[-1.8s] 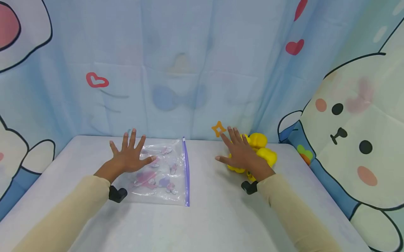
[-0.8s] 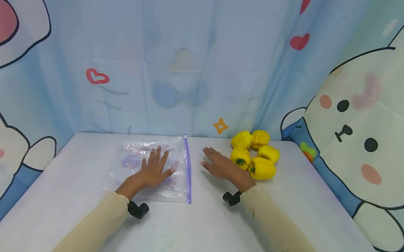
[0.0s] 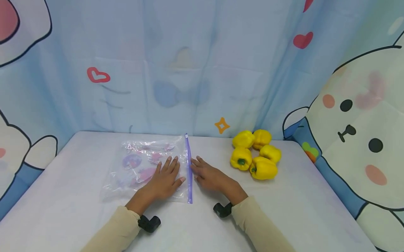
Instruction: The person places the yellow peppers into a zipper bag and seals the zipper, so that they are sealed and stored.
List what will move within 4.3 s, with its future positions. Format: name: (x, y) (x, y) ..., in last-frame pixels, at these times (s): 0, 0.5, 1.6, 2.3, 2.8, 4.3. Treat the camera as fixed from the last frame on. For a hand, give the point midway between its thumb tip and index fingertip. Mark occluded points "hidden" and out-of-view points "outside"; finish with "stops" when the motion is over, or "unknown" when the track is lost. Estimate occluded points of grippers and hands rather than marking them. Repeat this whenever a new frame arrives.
left hand: (193, 168) (193, 174) (191, 174) (191, 175) (186, 171) (179, 160)

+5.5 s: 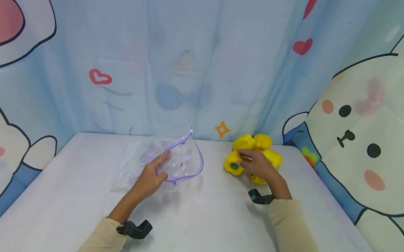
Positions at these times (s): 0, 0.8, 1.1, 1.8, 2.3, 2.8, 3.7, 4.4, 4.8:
clear zipper bag with purple seal: hidden (160, 165) (160, 164) (162, 166) (165, 168) (166, 169) (168, 170) stops
yellow bell pepper: (235, 163) (230, 163) (227, 164) (223, 156) (217, 154) (205, 164) (197, 174) (196, 177) (181, 175)
right hand: (248, 155) (241, 155) (237, 156) (236, 149) (232, 147) (220, 154) (207, 167) (206, 170) (209, 166)

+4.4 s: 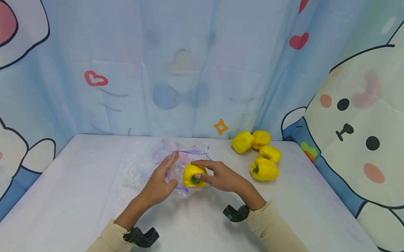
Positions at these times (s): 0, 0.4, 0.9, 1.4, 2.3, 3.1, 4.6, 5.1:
yellow bell pepper: (194, 176) (180, 174) (171, 168) (168, 165) stops
yellow bell pepper: (264, 169) (264, 169) (264, 169) (264, 169) (264, 169) (264, 169) (260, 169) (256, 168)
left hand: (190, 164) (187, 163) (181, 158) (177, 154) stops
right hand: (205, 168) (208, 164) (212, 159) (226, 148) (240, 155) (279, 157) (274, 162) (271, 161)

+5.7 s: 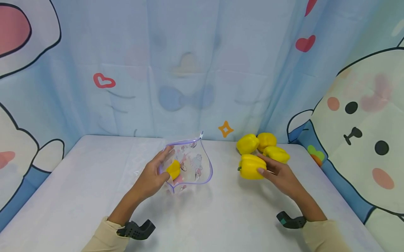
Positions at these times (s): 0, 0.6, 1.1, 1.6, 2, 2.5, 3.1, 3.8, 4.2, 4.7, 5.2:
yellow bell pepper: (173, 169) (173, 170) (174, 170) (174, 170) (174, 170) (174, 171) (170, 173) (161, 167) (156, 164) stops
yellow bell pepper: (252, 167) (240, 163) (227, 162) (210, 163) (196, 171) (198, 172) (185, 166) (182, 176) stops
right hand: (267, 160) (256, 157) (245, 156) (227, 157) (213, 165) (213, 167) (215, 165) (228, 161) (239, 155) (263, 146) (281, 145)

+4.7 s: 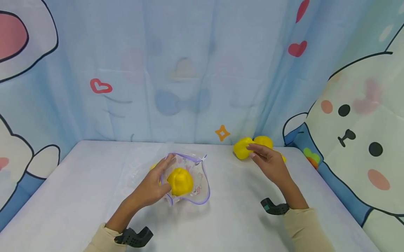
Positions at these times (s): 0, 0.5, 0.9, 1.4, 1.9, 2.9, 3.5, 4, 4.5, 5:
yellow bell pepper: (282, 160) (282, 160) (282, 160) (272, 159) (270, 159) (271, 156) (264, 148) (249, 148) (238, 149) (224, 159)
right hand: (259, 149) (277, 147) (285, 150) (284, 155) (285, 155) (286, 151) (279, 145) (265, 144) (255, 146) (241, 155)

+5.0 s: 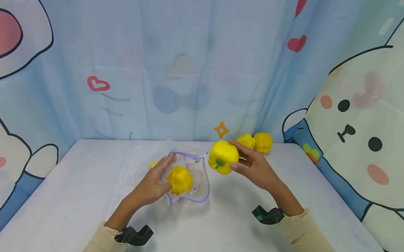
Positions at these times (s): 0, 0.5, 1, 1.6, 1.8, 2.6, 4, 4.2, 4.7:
yellow bell pepper: (223, 157) (209, 169) (196, 185) (192, 183) (193, 181) (194, 175) stops
right hand: (240, 152) (225, 164) (213, 177) (208, 177) (209, 175) (212, 172) (227, 158) (232, 156) (246, 150)

